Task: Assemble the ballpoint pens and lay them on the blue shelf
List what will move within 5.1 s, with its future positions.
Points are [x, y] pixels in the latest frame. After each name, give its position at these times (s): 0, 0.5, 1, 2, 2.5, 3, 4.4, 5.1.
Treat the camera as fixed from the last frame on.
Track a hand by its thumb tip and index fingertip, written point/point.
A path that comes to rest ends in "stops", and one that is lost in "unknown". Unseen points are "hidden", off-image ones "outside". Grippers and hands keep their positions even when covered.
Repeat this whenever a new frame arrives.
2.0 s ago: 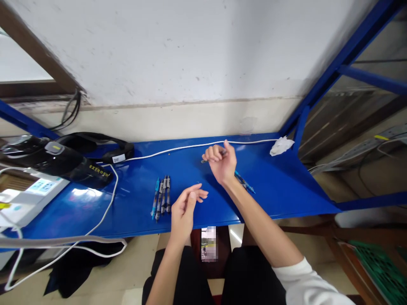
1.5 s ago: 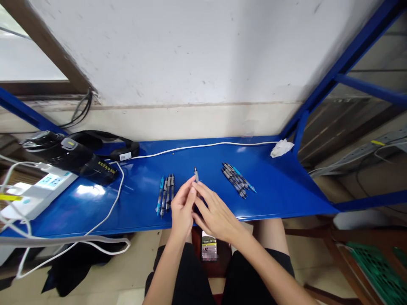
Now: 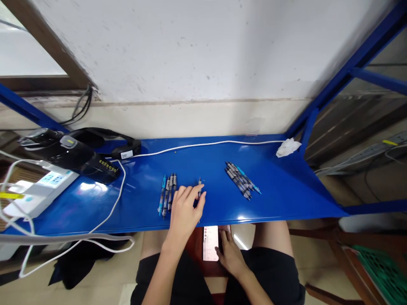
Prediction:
grey ballpoint pen: [200, 190] [191, 187] [187, 193] stops
grey ballpoint pen: [237, 184] [237, 184] [240, 186] [220, 180] [213, 197] [209, 207] [213, 199] [213, 202]
left hand: [204, 195]/[207, 186] [193, 187]/[197, 180] [240, 176]/[241, 175] [223, 180]/[225, 171] [208, 207]/[207, 204] [199, 195]/[199, 197] [200, 190]/[203, 189] [217, 187]/[218, 191]
right hand: [219, 249]/[218, 228] [220, 252]/[216, 230] [220, 251]/[220, 231] [220, 247]/[219, 228] [220, 245]/[217, 227] [220, 243]/[216, 225] [209, 243]/[206, 230] [220, 241]/[216, 226]

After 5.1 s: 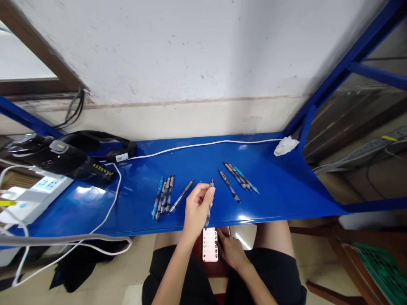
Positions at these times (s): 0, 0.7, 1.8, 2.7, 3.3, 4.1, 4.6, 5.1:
grey ballpoint pen: [210, 203] [220, 209] [210, 196] [208, 194] [207, 196] [200, 191] [206, 192] [215, 196]
left hand: [213, 188]/[215, 192] [214, 197]/[218, 196] [211, 193]/[208, 194] [212, 191]/[208, 192] [210, 191]/[205, 191] [189, 189]/[192, 184] [200, 191]/[200, 185] [216, 197]/[215, 190]
right hand: [220, 241]/[216, 226] [226, 233]/[214, 231] [218, 201]/[214, 204] [217, 200]/[212, 200] [217, 200]/[216, 201] [223, 196]/[216, 191] [221, 197]/[218, 190] [221, 200]/[219, 197]

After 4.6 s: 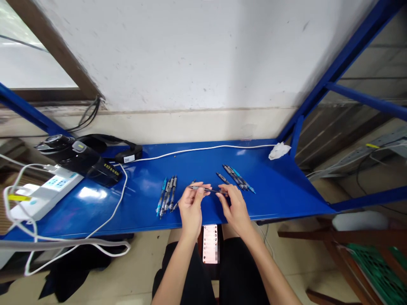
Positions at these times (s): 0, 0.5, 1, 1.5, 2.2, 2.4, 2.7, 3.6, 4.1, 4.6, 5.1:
grey ballpoint pen: [207, 190] [215, 193] [210, 193] [207, 188] [205, 189] [203, 188] [203, 189] [207, 193] [206, 189] stops
left hand: [202, 188]/[201, 184] [216, 194]/[215, 188] [210, 190]/[212, 191] [207, 190]/[214, 187] [203, 190]/[211, 189] [207, 190]/[208, 193] [206, 191]/[210, 187] [206, 189]/[213, 189] [204, 187]/[208, 187] stops
right hand: [220, 194]/[217, 189] [221, 197]/[219, 195] [222, 217]/[220, 210] [213, 267]/[215, 242] [215, 268]/[214, 244] [213, 273]/[209, 249] [211, 273]/[205, 260] [208, 211]/[210, 200] [221, 192]/[217, 192] stops

